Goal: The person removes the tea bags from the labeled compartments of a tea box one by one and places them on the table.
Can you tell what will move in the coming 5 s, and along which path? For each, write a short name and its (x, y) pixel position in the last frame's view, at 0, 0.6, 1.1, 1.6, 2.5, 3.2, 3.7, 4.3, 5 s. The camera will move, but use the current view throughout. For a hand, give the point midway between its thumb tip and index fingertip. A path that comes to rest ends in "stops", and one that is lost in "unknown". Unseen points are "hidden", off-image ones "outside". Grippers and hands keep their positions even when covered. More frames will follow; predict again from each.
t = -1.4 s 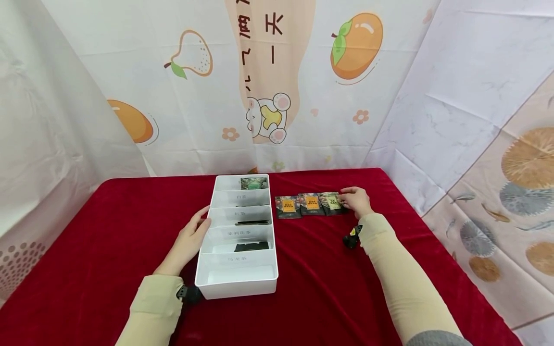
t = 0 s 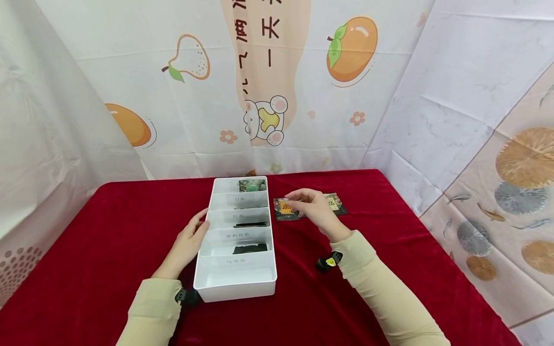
pale green label tea bag: (250, 249) (250, 249) (250, 249) (250, 249) (250, 249) (252, 250) (251, 251) (251, 240) (257, 229)
right hand: (284, 201) (266, 222) (254, 244) (250, 260) (254, 257) (256, 258) (257, 257) (259, 238) (270, 222)

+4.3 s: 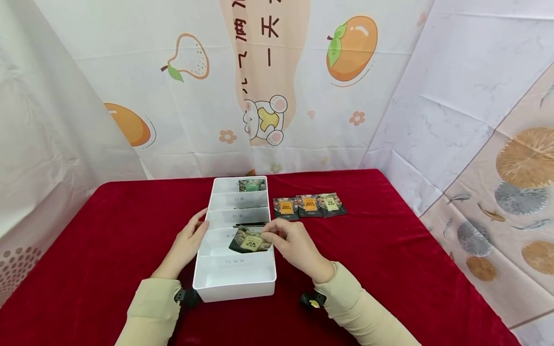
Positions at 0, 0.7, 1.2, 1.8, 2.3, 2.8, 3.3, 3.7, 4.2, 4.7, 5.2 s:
pale green label tea bag: (250, 240) (256, 230) (263, 221) (291, 198) (311, 183) (323, 180) (340, 183) (350, 190) (352, 195) (349, 195) (346, 197)
right hand: (259, 238) (269, 222) (280, 212) (308, 185) (325, 166) (334, 163) (350, 170) (360, 176) (363, 184) (358, 190) (357, 192)

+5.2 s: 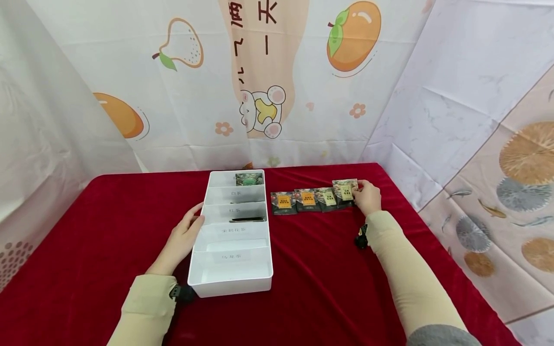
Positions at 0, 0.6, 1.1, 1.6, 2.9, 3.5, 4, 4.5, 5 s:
right hand: (356, 187) (356, 191) (353, 194) (336, 185) (280, 196) (265, 209) (257, 220) (253, 226) (254, 227)

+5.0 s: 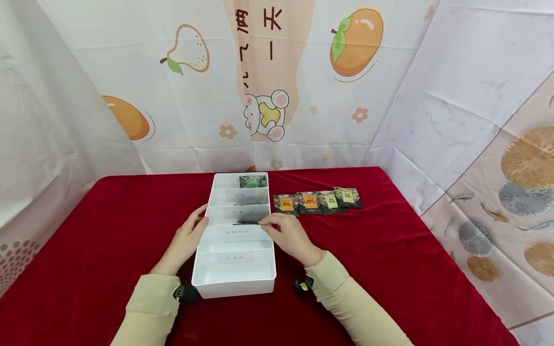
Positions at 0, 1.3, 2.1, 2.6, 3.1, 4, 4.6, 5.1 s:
red label tea bag: (249, 223) (253, 217) (267, 209) (280, 211) (290, 210) (298, 209) (297, 220) (292, 227)
right hand: (257, 228) (264, 217) (284, 199) (293, 194) (301, 191) (307, 194) (304, 203) (299, 209)

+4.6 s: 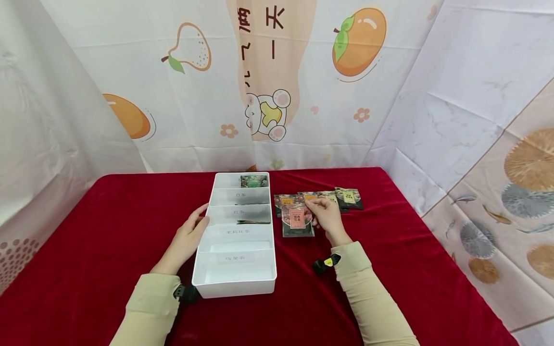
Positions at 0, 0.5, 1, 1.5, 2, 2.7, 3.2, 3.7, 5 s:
red label tea bag: (298, 220) (292, 227) (291, 228) (292, 230) (288, 236) stops
right hand: (305, 203) (300, 209) (298, 215) (298, 218) (292, 209) (275, 211) (267, 209) (258, 214) (257, 222)

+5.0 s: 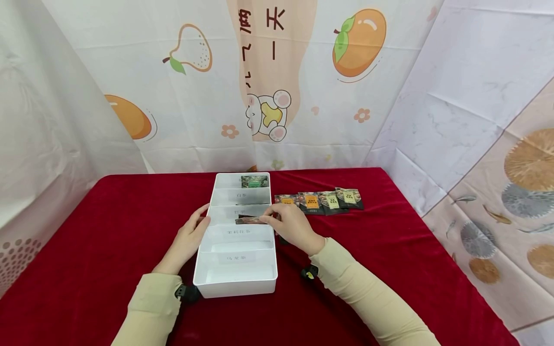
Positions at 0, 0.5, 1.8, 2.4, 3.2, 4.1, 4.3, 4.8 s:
red label tea bag: (251, 220) (255, 221) (262, 205) (284, 204) (304, 213) (321, 219) (320, 221) (317, 225)
right hand: (258, 222) (260, 225) (276, 195) (294, 186) (312, 196) (325, 205) (324, 208) (321, 211)

